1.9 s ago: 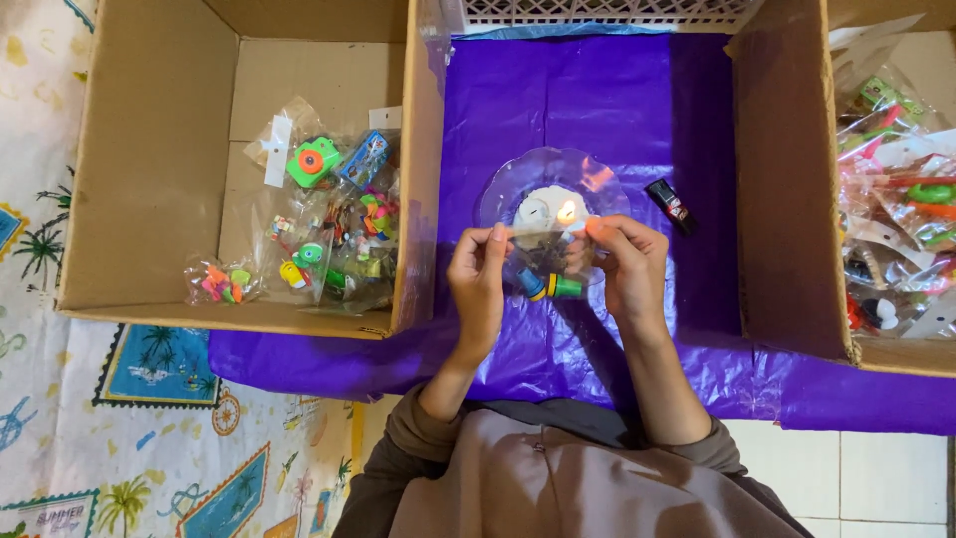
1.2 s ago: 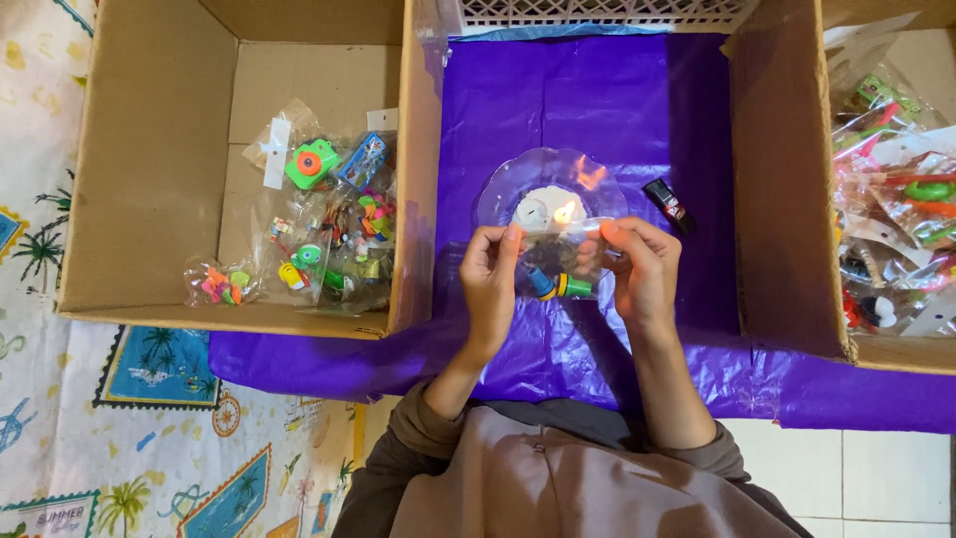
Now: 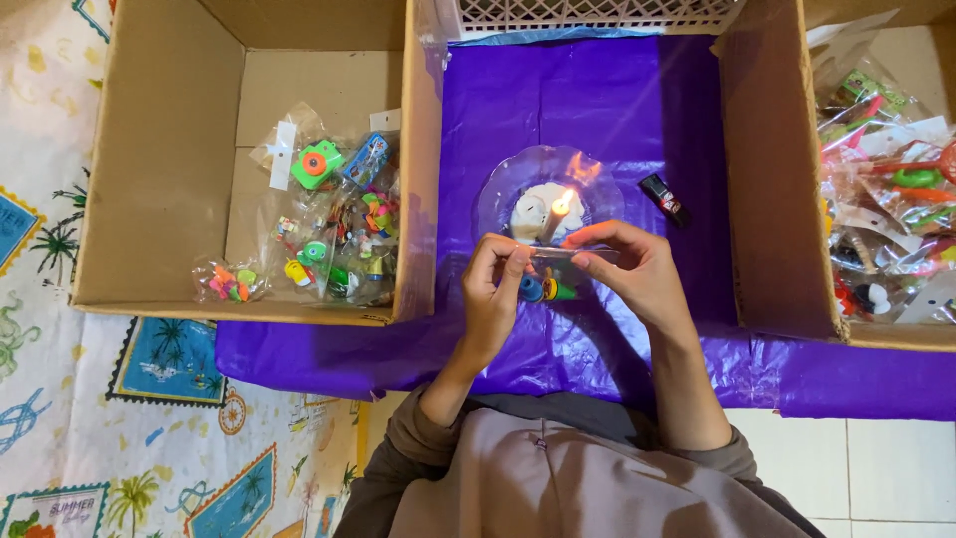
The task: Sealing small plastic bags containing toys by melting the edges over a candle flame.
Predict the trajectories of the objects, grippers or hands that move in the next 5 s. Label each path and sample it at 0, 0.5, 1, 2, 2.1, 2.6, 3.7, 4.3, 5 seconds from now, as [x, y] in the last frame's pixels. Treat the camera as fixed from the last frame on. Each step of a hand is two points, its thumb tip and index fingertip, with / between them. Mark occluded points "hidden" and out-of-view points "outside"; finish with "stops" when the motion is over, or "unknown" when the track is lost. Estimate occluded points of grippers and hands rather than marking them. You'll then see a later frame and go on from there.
clear plastic bag with blue, yellow and green toy: [550, 276] [545, 265] [551, 256] [555, 253] [556, 254] [561, 257] [544, 262] [536, 280] [550, 272]
left hand: [521, 246]/[527, 259] [506, 227]/[517, 237] [508, 216]/[518, 224] [510, 212]/[519, 223] [512, 212]/[522, 223] [521, 213]/[529, 223] [505, 220]/[514, 232] [529, 238]/[534, 250] [548, 248]/[547, 234]
right hand: [568, 260]/[573, 246] [583, 230]/[577, 240] [591, 218]/[584, 229] [593, 214]/[589, 228] [597, 215]/[593, 228] [604, 216]/[599, 225] [588, 226]/[580, 237] [564, 265]/[565, 257] [563, 256]/[567, 254]

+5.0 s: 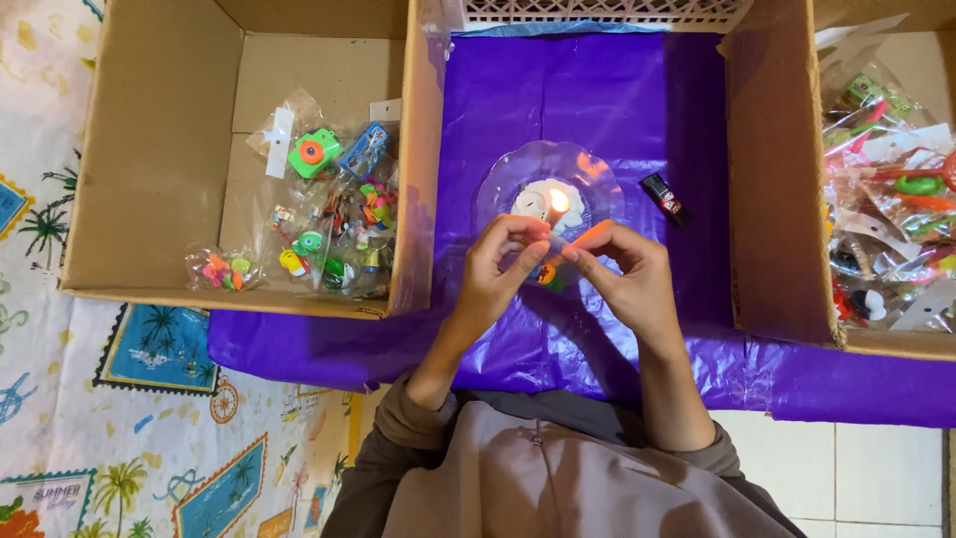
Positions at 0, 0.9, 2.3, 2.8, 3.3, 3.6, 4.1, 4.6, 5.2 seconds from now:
clear plastic bag with blue, yellow and green toy: [550, 269] [549, 274] [556, 256] [553, 259] [559, 261] [562, 263] [568, 267] [566, 284] [563, 284]
left hand: [549, 245]/[548, 231] [557, 242]/[548, 240] [544, 211]/[545, 217] [545, 210]/[544, 217] [554, 215]/[552, 221] [557, 215]/[556, 222] [566, 219]/[562, 226] [583, 252]/[580, 251] [581, 261]/[580, 256]
right hand: [563, 253]/[567, 251] [575, 248]/[589, 227] [585, 226]/[603, 213] [585, 225]/[602, 214] [594, 231]/[609, 221] [598, 232]/[614, 222] [607, 238]/[622, 229] [586, 252]/[587, 243] [581, 256]/[587, 249]

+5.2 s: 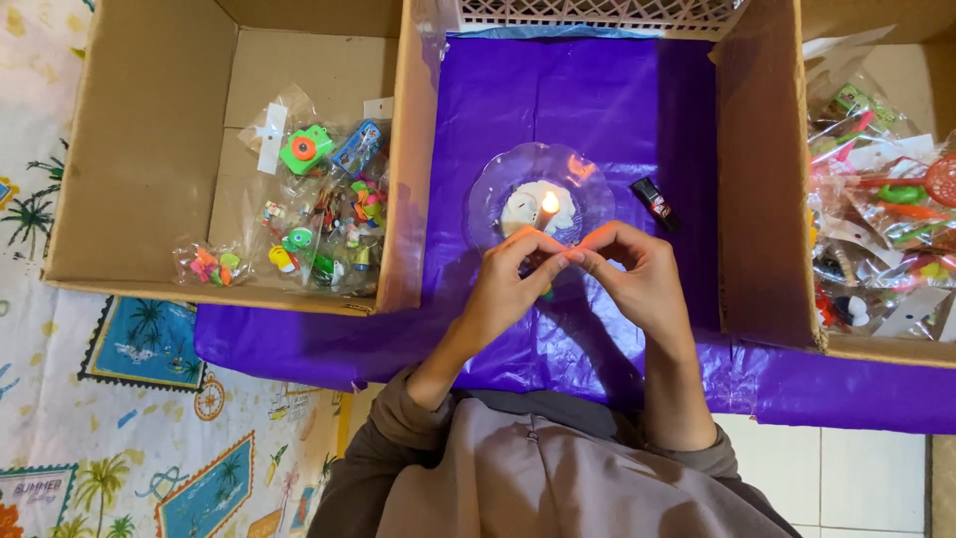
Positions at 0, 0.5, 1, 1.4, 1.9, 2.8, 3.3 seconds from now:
clear plastic bag with blue, yellow and green toy: [551, 282] [548, 283] [536, 279] [533, 289] [533, 290] [528, 284] [585, 273]
left hand: [569, 260]/[568, 255] [566, 262]/[565, 256] [535, 238]/[536, 236] [549, 249]/[548, 239] [548, 253]/[545, 250] [547, 254]/[539, 241] [535, 237]/[540, 233]
right hand: [569, 254]/[576, 248] [560, 258]/[568, 239] [575, 260]/[576, 255] [566, 269]/[559, 260] [571, 280]/[572, 258] [556, 269]/[559, 262] [624, 263]/[630, 239]

